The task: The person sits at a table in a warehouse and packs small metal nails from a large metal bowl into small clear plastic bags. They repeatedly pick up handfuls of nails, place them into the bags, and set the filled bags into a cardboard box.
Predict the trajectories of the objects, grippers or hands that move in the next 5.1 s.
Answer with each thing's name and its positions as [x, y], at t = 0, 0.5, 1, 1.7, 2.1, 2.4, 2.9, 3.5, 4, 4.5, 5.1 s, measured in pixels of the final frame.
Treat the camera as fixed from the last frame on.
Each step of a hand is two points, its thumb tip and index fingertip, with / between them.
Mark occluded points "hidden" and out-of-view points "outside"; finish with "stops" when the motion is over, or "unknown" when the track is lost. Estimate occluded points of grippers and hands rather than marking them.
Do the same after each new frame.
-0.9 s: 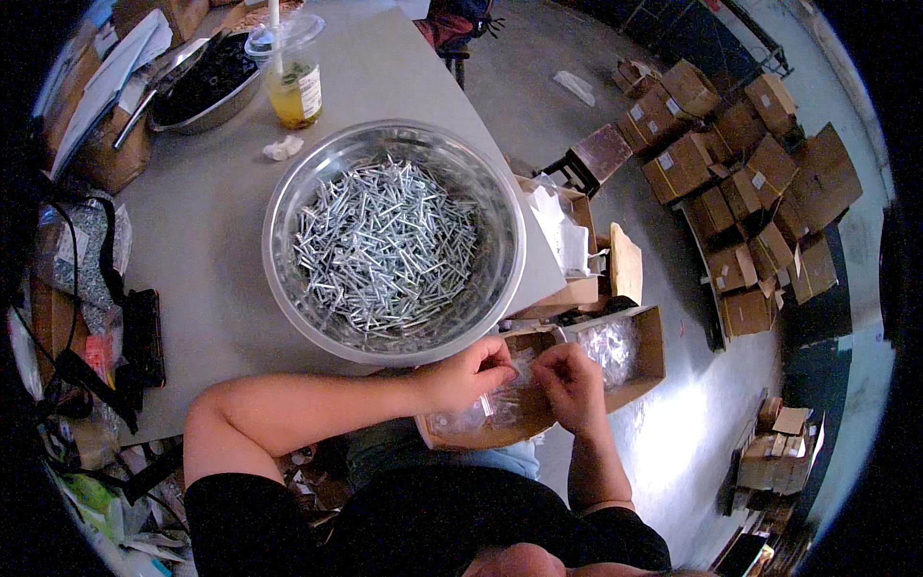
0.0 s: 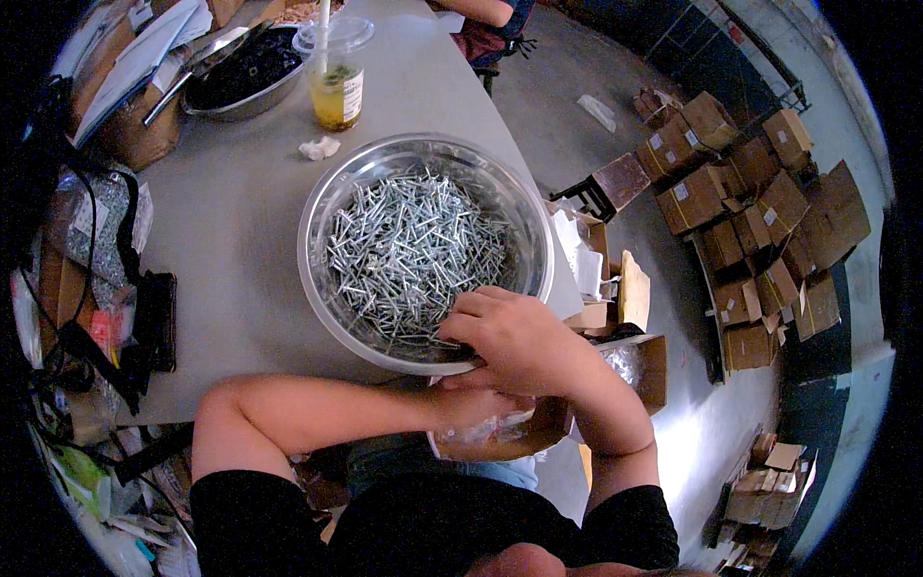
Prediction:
small clear plastic bag: [530, 392] [530, 392] [528, 392] [528, 405] [529, 409] [511, 407] [515, 397] [527, 402] hidden hidden hidden
small bunch of metal nails: [444, 343] [494, 359] [531, 372] [531, 396] [535, 403] hidden hidden hidden hidden hidden hidden
left hand: [531, 410]/[523, 402] [531, 404]/[523, 397] [531, 407]/[529, 402] [528, 413]/[515, 398] [522, 425]/[507, 409] [524, 427]/[514, 405] [539, 422]/[533, 385] [524, 391]/[523, 382] [524, 385]/[526, 372] [513, 398]/[518, 382] [531, 409]/[530, 401]
right hand: [454, 382]/[454, 340] [499, 371]/[491, 358] [547, 383]/[550, 372] [548, 408]/[548, 395] [552, 413]/[553, 402] [525, 414]/[521, 400] [528, 414]/[530, 396] [538, 400]/[546, 396] [545, 399]/[548, 389] [516, 408]/[520, 393] [454, 384]/[453, 337]

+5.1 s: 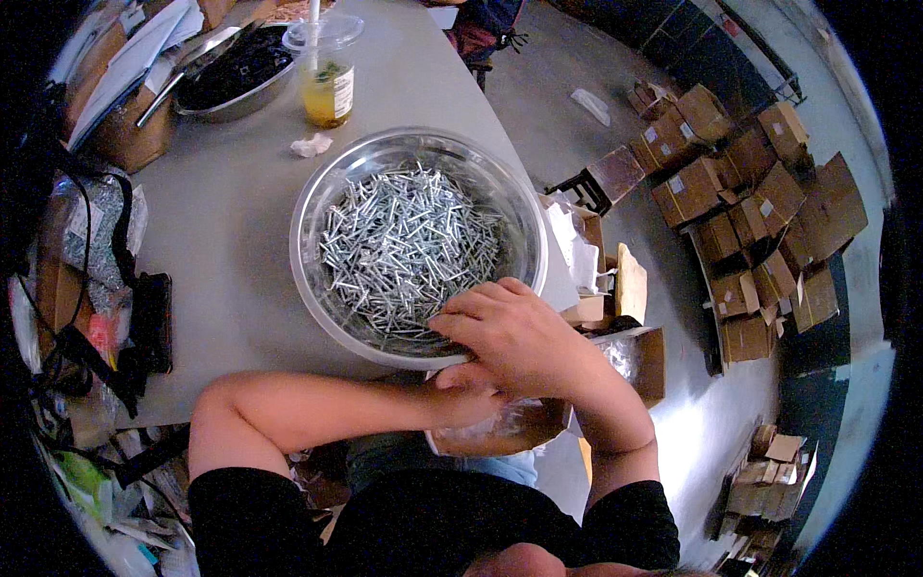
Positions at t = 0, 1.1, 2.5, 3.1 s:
small clear plastic bag: [508, 407] [512, 398] [515, 396] [532, 388]
small bunch of metal nails: hidden [460, 347] [510, 387] [540, 380]
left hand: [528, 403]/[527, 395] [531, 392]/[531, 385] [534, 417]/[529, 395] [532, 389]/[529, 374]
right hand: [448, 379]/[447, 332] [490, 370]/[469, 348] [533, 391]/[526, 377] [543, 391]/[548, 376]

